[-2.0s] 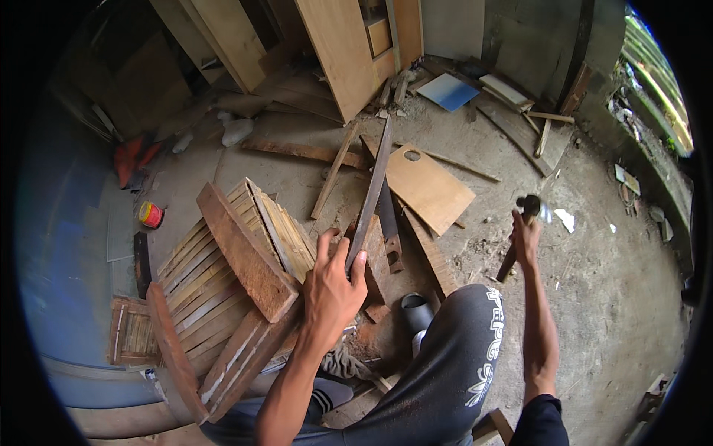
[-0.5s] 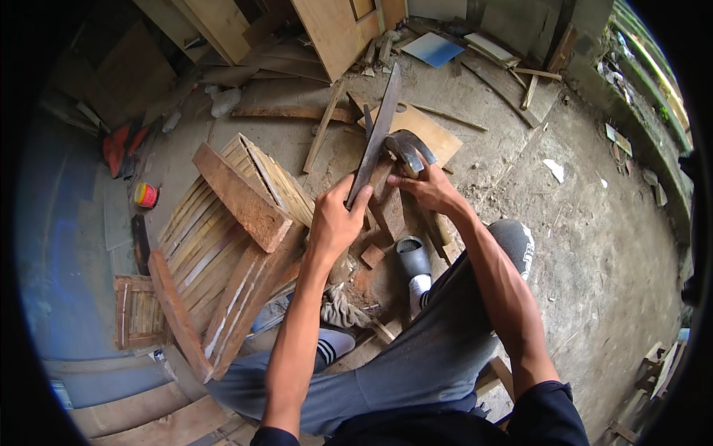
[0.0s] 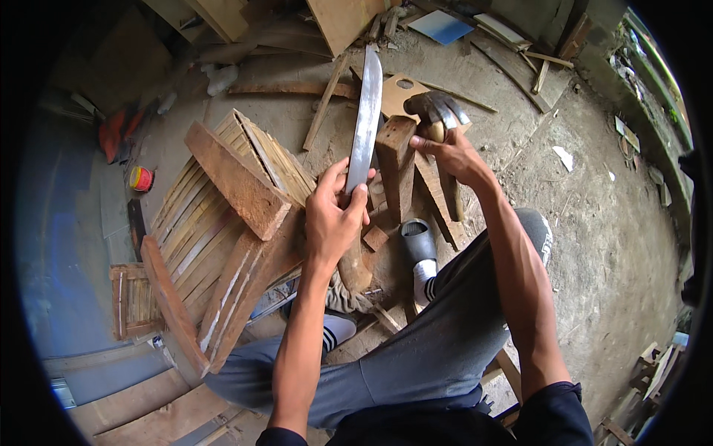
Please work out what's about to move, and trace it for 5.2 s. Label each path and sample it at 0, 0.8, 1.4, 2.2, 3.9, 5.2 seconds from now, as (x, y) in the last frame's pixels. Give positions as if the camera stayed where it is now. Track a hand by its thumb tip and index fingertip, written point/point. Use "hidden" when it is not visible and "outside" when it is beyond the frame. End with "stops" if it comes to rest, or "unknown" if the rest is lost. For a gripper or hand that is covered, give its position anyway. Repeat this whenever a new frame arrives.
machete with wooden handle: (361, 162) (375, 132) (351, 148) (360, 165) (358, 127) (383, 121)
claw hammer: (442, 139) (447, 130) (435, 125) (569, 149) (408, 175) (430, 148)
short brown wooden beam: (397, 165) (402, 156) (400, 156) (485, 140) (382, 165) (404, 154)
left hand: (364, 188)/(356, 163) (385, 152)/(368, 135) (368, 157)/(351, 151) (402, 183)/(365, 166) (384, 133)/(353, 125) (391, 141)/(381, 119)
right hand: (409, 139)/(417, 131) (418, 125)/(421, 126) (407, 114)/(419, 106) (584, 133)/(572, 119) (379, 186)/(402, 155) (408, 144)/(417, 133)

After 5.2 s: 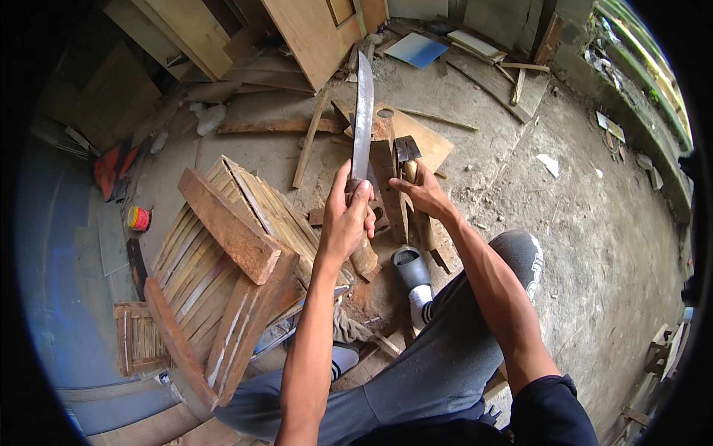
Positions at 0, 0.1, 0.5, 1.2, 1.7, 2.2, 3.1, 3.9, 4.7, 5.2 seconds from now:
machete with wooden handle: (361, 162) (362, 161) (366, 161) (355, 176) (352, 201) (351, 213) (373, 221) (386, 212) (367, 205) (382, 219)
claw hammer: (412, 178) (413, 178) (411, 178) (406, 191) (406, 210) (408, 213) (419, 192) (472, 51) (475, 158) (464, 174)
short brown wooden beam: (388, 187) (388, 187) (389, 188) (382, 189) (377, 200) (374, 210) (296, 291) stops
left hand: (369, 181)/(360, 158) (371, 181)/(361, 159) (375, 181)/(363, 159) (358, 204)/(346, 210) (358, 238)/(342, 238) (356, 251)/(341, 249) (376, 258)/(363, 255) (387, 260)/(370, 256) (370, 252)/(343, 241) (383, 267)/(355, 254)
right hand: (390, 178)/(398, 164) (390, 177)/(399, 164) (389, 178)/(398, 164) (381, 195)/(397, 180) (381, 217)/(397, 186) (387, 220)/(397, 195) (395, 207)/(422, 196) (433, 103)/(458, 107) (456, 159)/(467, 163) (444, 173)/(456, 177)

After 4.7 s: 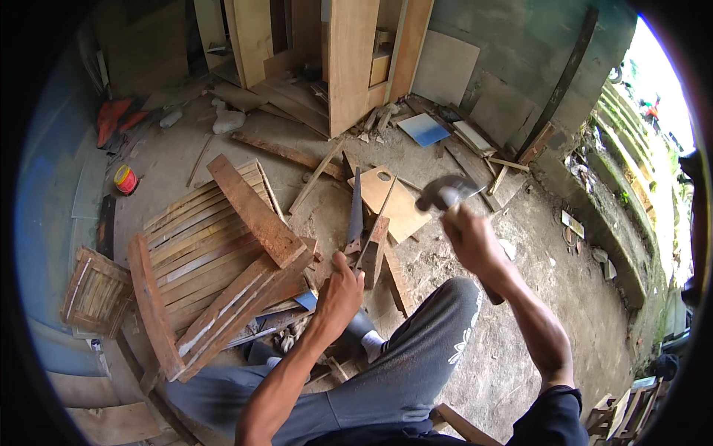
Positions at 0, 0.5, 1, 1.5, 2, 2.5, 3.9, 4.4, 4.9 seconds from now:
machete with wooden handle: (371, 236) (378, 250) (379, 233) (388, 245) (416, 234) (423, 230) (340, 242) (376, 249) (454, 265)
claw hammer: (459, 217) (448, 228) (436, 243) (410, 219) stops
short brown wooden beam: (374, 251) (374, 251) (374, 251) (374, 251) (405, 241) (395, 245) (369, 249) (331, 238) (331, 238)
left hand: (363, 272)/(345, 259) (369, 287)/(350, 272) (381, 259)/(355, 253) (390, 253)/(388, 267) (404, 230)/(389, 200) (402, 219)/(389, 195) (312, 270)/(325, 285) (348, 286)/(348, 296) (349, 285)/(337, 282)
right hand: (446, 217)/(452, 221) (434, 225)/(441, 231) (429, 239)/(436, 242) (402, 270)/(397, 285) (424, 268)/(434, 282) (426, 255)/(437, 265) (313, 276)/(315, 280) (362, 271)/(365, 279) (450, 290)/(457, 290)

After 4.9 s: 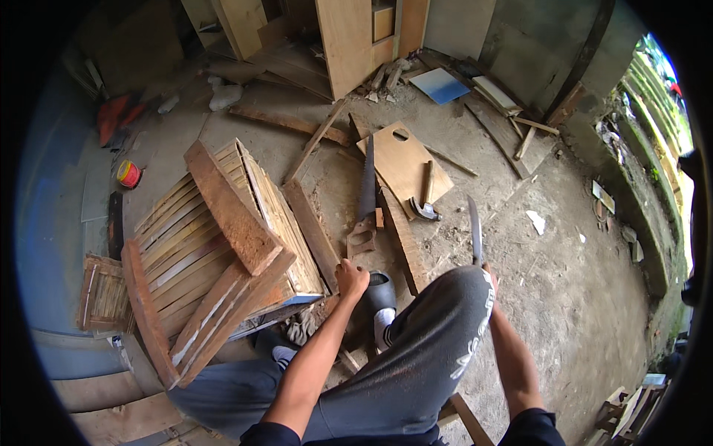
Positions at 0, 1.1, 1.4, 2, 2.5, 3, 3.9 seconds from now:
machete with wooden handle: (477, 240) hidden hidden hidden hidden hidden (473, 261)
short brown wooden beam: (313, 234) (376, 234) (265, 319) hidden (27, 244) (105, 233) (231, 199)
left hand: (359, 267)/(346, 262) (380, 263)/(378, 256) (358, 316)/(378, 295) (79, 298)/(76, 230) unknown
right hand: (472, 271)/(479, 270) (399, 188)/(408, 206) (401, 180)/(376, 170) (229, 323)/(213, 250) (77, 246)/(57, 179) (278, 189)/(264, 174) (449, 159)/(447, 158)

